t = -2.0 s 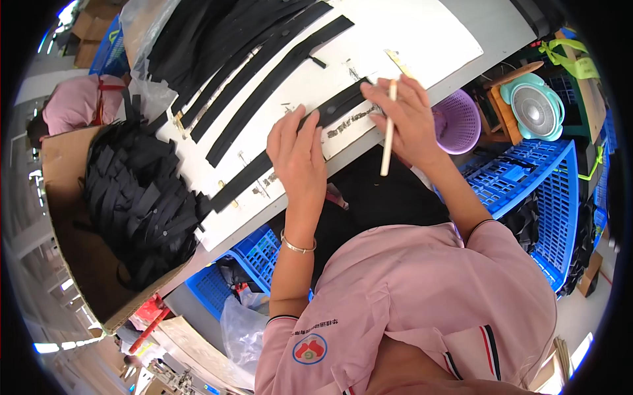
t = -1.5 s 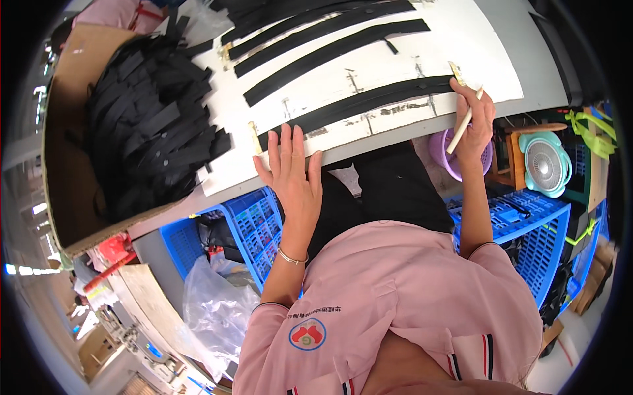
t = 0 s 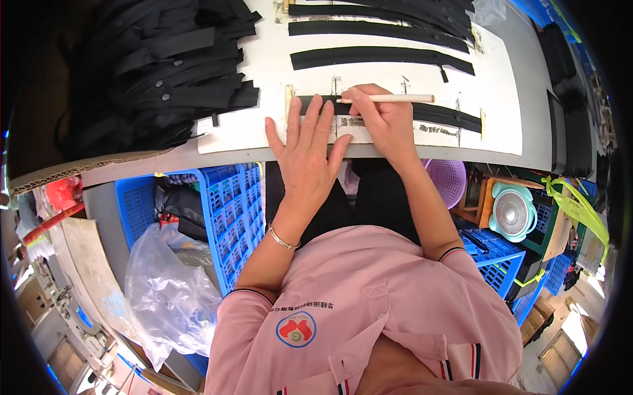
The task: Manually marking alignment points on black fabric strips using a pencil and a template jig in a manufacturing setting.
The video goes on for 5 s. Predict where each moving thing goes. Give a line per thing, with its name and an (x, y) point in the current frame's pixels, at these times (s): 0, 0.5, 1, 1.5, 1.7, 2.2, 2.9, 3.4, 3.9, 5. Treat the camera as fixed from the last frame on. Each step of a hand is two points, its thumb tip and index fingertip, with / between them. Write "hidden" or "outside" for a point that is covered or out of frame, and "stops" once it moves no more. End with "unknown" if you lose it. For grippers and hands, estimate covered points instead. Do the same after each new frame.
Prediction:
white pencil: (388, 99) (387, 102) (446, 107) (441, 109) (444, 110) (451, 114) (480, 110) (481, 109) (484, 111) (492, 115)
black fabric strip: (388, 110) (408, 111) (390, 109) (395, 110) (395, 108) (399, 110) (381, 108) (381, 102) (381, 101) (388, 57)
left hand: (345, 137)/(329, 108) (344, 139)/(327, 107) (339, 140)/(324, 108) (392, 125)/(393, 111) (392, 120)/(392, 112) (390, 120)/(389, 113) (446, 122)/(446, 112) (444, 119)/(444, 111) (438, 125)/(443, 106) (239, 81)/(239, 75)
right hand: (355, 92)/(345, 91) (351, 105)/(343, 111) (422, 95)/(410, 98) (416, 94)/(407, 96) (422, 99)/(410, 105) (421, 108)/(412, 116) (464, 101)/(453, 106) (465, 104)/(454, 112) (469, 104)/(458, 112) (476, 102)/(462, 106)

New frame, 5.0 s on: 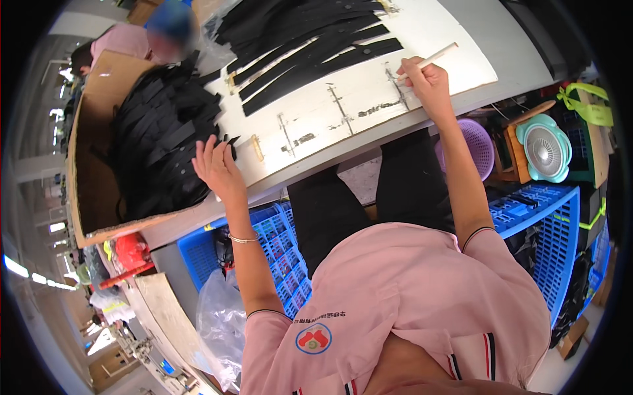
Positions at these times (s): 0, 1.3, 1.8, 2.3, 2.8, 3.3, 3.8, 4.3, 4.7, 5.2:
white pencil: (428, 60) (443, 111) (427, 106) (320, 109) (319, 112) (325, 106) (376, 79) (371, 84) (368, 86) (430, 120)
black fabric strip: hidden (338, 110) (324, 116) (328, 114) (329, 115) (332, 114) (334, 112) (341, 109) stops
left hand: (225, 147)/(224, 143) (305, 154)/(283, 137) (312, 157)/(288, 141) (311, 156)/(288, 141) (310, 157)/(289, 141) (310, 158)/(289, 143) (311, 158)/(288, 141) (339, 119)/(336, 114) (340, 119)/(336, 114) (334, 123)/(331, 116)
right hand: (403, 60)/(397, 73) (433, 93)/(426, 76) (402, 78)/(402, 58) (295, 120)/(295, 121) (296, 125)/(297, 131) (304, 119)/(303, 130) (351, 83)/(348, 94) (345, 87)/(344, 96) (347, 95)/(348, 106) (413, 95)/(411, 76)

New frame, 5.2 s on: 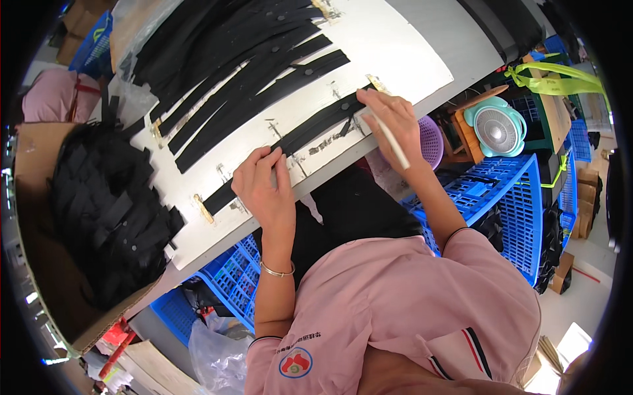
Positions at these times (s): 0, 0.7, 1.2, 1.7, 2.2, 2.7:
white pencil: (390, 139) (385, 147) (381, 84) (371, 83) (379, 86) (375, 88)
left hand: (282, 159)/(278, 153) (343, 126)/(335, 107) stops
right hand: (366, 113)/(363, 92) (365, 118)/(364, 100) (352, 88)/(348, 89) (344, 92)/(344, 97) (354, 98)/(352, 107) (351, 100)/(350, 108)

